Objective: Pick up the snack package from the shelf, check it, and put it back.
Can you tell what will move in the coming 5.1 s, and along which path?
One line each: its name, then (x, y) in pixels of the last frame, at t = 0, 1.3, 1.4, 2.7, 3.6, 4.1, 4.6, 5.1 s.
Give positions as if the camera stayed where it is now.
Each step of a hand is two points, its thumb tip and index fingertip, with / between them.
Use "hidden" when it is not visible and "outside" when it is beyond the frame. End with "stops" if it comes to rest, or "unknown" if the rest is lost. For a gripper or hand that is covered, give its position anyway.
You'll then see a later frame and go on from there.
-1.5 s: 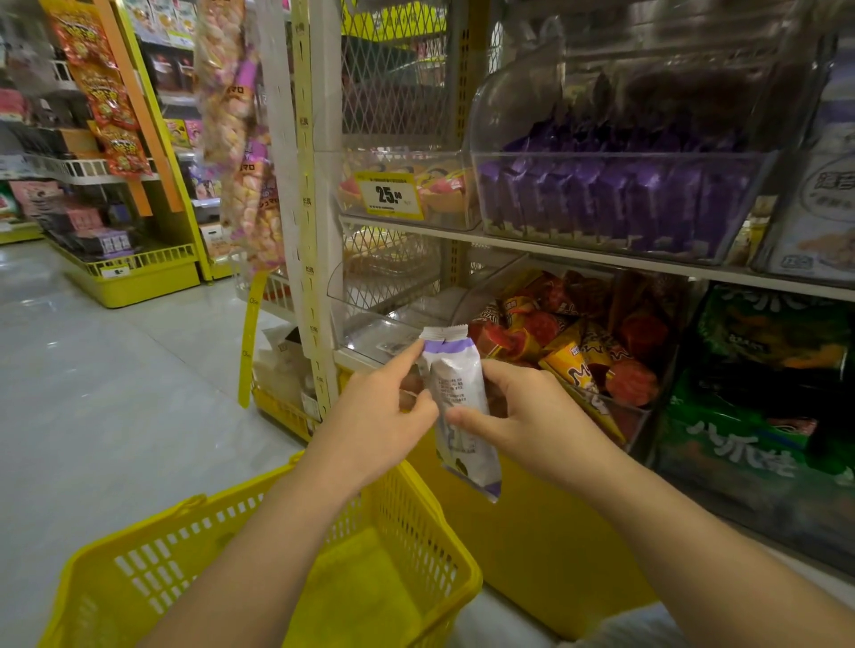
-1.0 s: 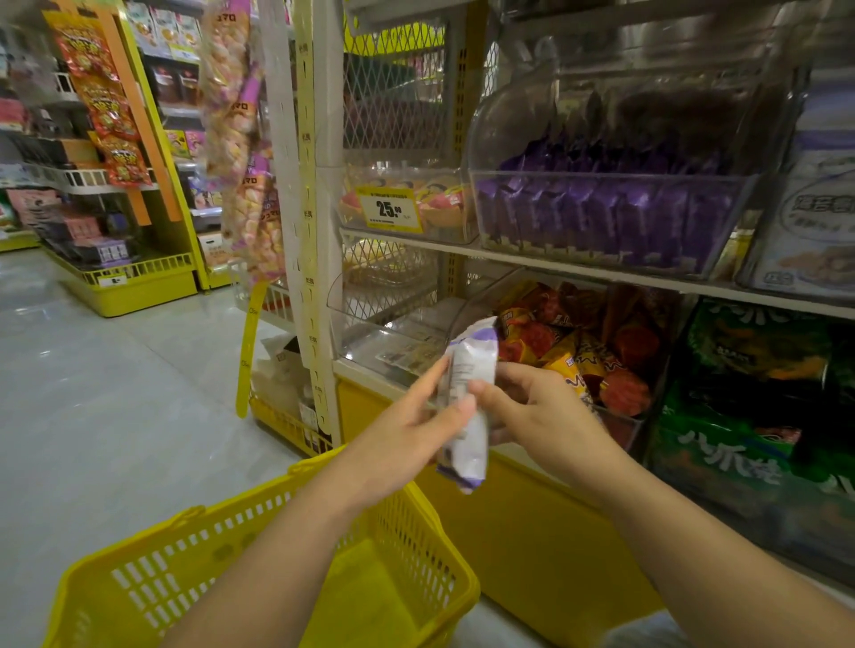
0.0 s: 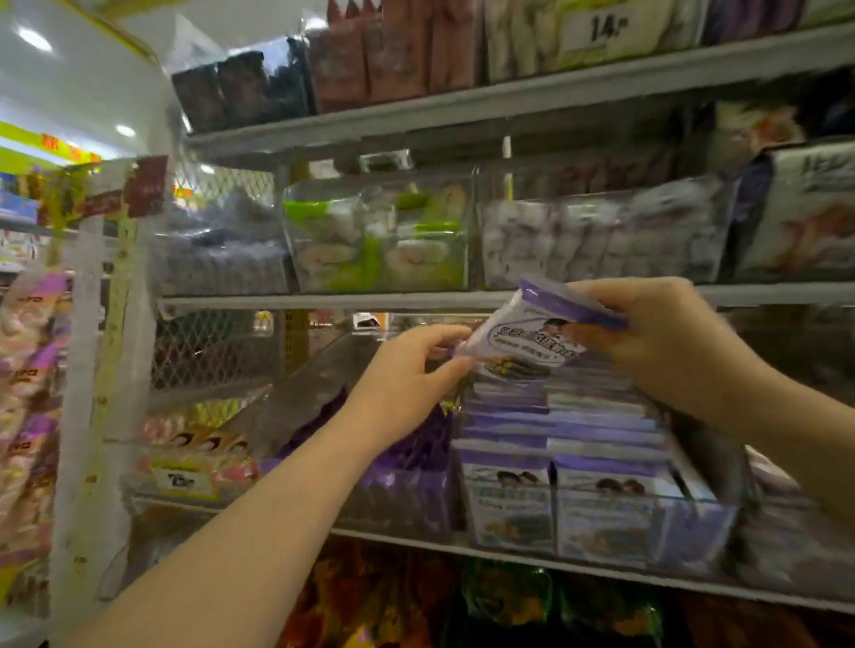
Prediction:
white and purple seaweed roll packet: hidden hidden hidden (360, 368) outside outside outside outside
left hand: (470, 360)/(481, 332) (499, 339)/(506, 346) (491, 336)/(501, 336) (312, 323)/(317, 320) outside outside outside outside
right hand: (561, 331)/(532, 303) (575, 348)/(556, 313) (573, 348)/(556, 312) (457, 315)/(444, 315) outside outside outside outside

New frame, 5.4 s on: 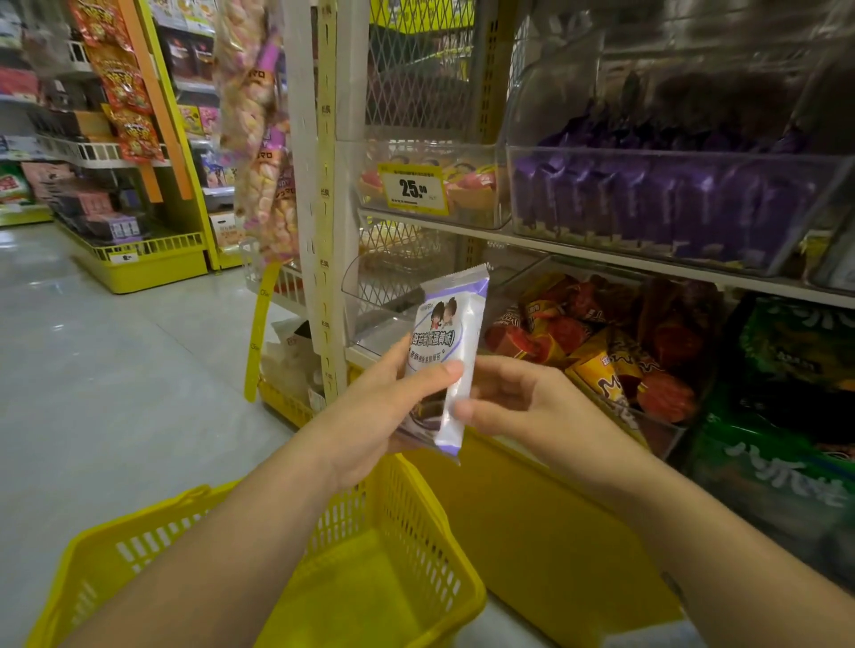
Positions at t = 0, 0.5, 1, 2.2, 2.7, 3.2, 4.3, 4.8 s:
white and purple seaweed roll packet: (442, 361) (491, 396) (487, 392) (485, 372) (467, 392) (468, 403) (487, 401) (620, 303)
left hand: (470, 368)/(467, 330) (476, 392)/(510, 394) (460, 409)/(474, 384) (459, 367)/(438, 319) (446, 341)/(430, 310) (441, 386)/(429, 306) (519, 401)/(478, 332) (617, 298)/(647, 225)
right hand: (451, 411)/(440, 361) (522, 342)/(499, 327) (540, 323)/(508, 321) (497, 359)/(499, 329) (450, 405)/(450, 338) (447, 414)/(445, 344) (491, 361)/(496, 339) (702, 244)/(653, 198)

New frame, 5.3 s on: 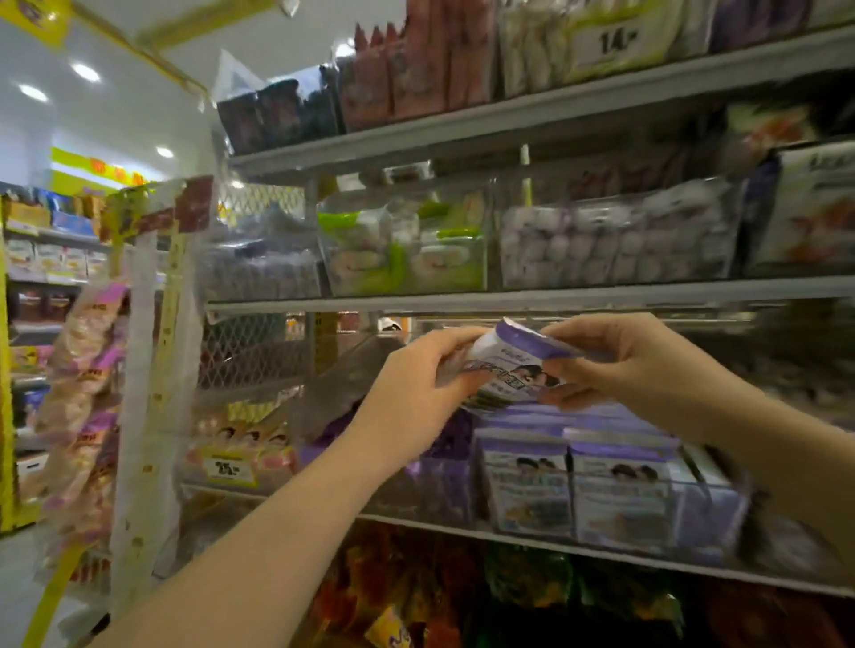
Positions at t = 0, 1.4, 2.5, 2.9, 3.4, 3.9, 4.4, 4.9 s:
white and purple seaweed roll packet: (512, 366) (568, 327) hidden hidden hidden hidden hidden hidden
white and purple seaweed roll packet: hidden (505, 337) (426, 348) (419, 350) (309, 506) outside outside outside
left hand: (489, 373)/(497, 332) (484, 333)/(487, 340) (384, 310)/(385, 310) (374, 311)/(374, 311) (281, 423)/(281, 422) outside outside outside/(220, 632)
right hand: (542, 366)/(520, 349) (585, 342)/(572, 310) (533, 345)/(517, 319) (513, 337)/(500, 334) (320, 466)/(305, 460) outside outside outside

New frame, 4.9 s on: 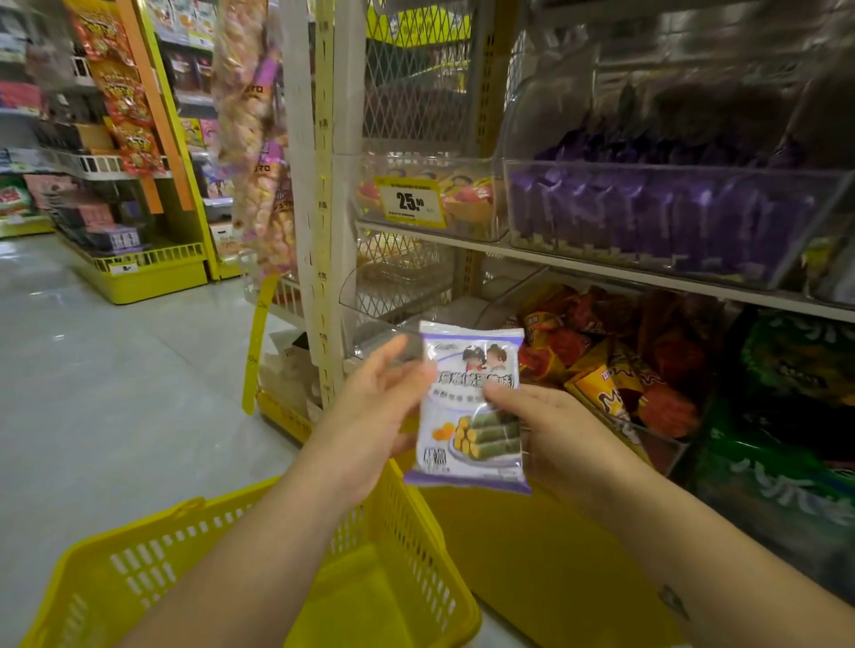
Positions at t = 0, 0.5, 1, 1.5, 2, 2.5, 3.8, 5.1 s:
white and purple seaweed roll packet: (469, 408) (462, 397) (445, 381) (490, 426) (454, 412) (438, 383) (461, 396) (485, 363)
left hand: (436, 366)/(432, 341) (440, 401)/(446, 376) (481, 404)/(441, 327) (478, 440)/(500, 392) (434, 388)/(427, 334) (414, 367)/(415, 338) (451, 379)/(423, 321) (519, 418)/(504, 310)
right hand: (480, 387)/(459, 403) (485, 405)/(463, 409) (448, 436)/(445, 375) (482, 395)/(483, 338) (489, 381)/(468, 307) (460, 399)/(448, 339) (448, 421)/(457, 375) (517, 370)/(488, 331)

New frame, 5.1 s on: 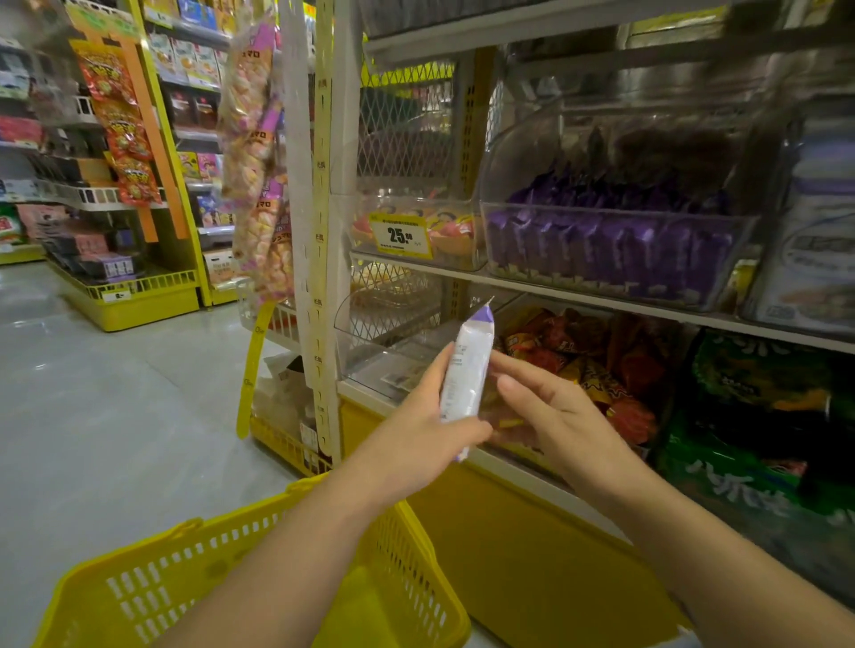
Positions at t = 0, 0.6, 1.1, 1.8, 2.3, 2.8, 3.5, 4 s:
white and purple seaweed roll packet: (466, 378) (827, 197) outside outside (825, 107) outside hidden hidden
white and purple seaweed roll packet: hidden hidden (818, 282) (818, 282) (818, 282) (818, 282) (818, 282) (842, 250)
left hand: (495, 424)/(482, 332) (818, 214)/(839, 178) outside (812, 97)/(834, 93) (813, 93)/(825, 104) (848, 80)/outside outside outside
right hand: (493, 384)/(468, 350) outside outside outside (841, 110)/(823, 100) outside outside outside

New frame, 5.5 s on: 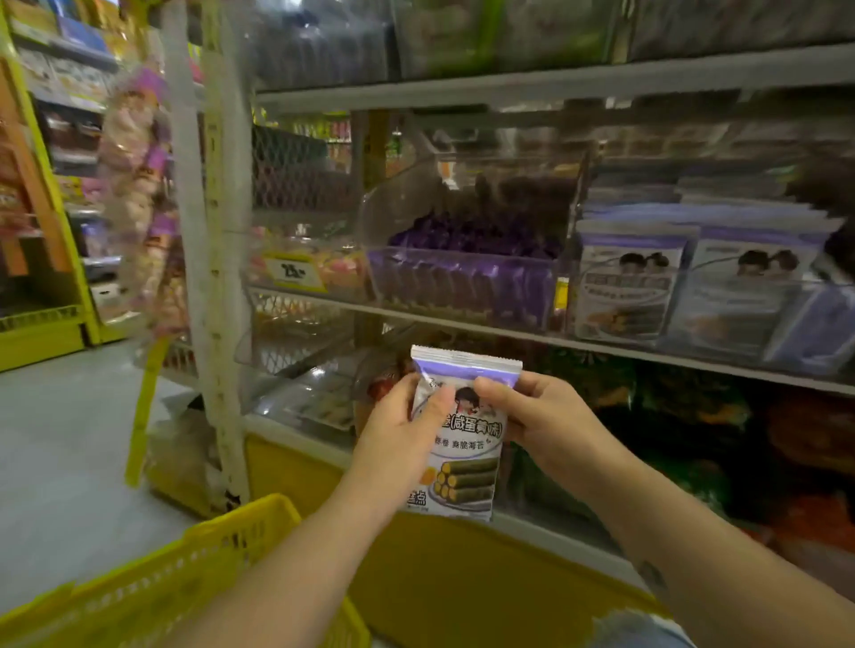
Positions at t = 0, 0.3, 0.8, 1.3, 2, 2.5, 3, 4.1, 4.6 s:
white and purple seaweed roll packet: (458, 434) (390, 491) (384, 483) (396, 453) (352, 454) (403, 470) (383, 448) (389, 473) (385, 488)
left hand: (458, 382)/(466, 381) (368, 433)/(385, 436) (335, 425)/(370, 422) (364, 469)/(378, 448) (378, 439)/(383, 421) (380, 465)/(388, 433) (359, 457)/(367, 436) (358, 446)/(359, 410) (356, 482)/(374, 422)
right hand: (475, 381)/(459, 379) (392, 440)/(377, 440) (393, 422)/(372, 426) (399, 440)/(385, 447) (359, 504)/(347, 451) (409, 440)/(417, 396) (391, 469)/(387, 406) (372, 500)/(367, 440) (364, 516)/(359, 448)

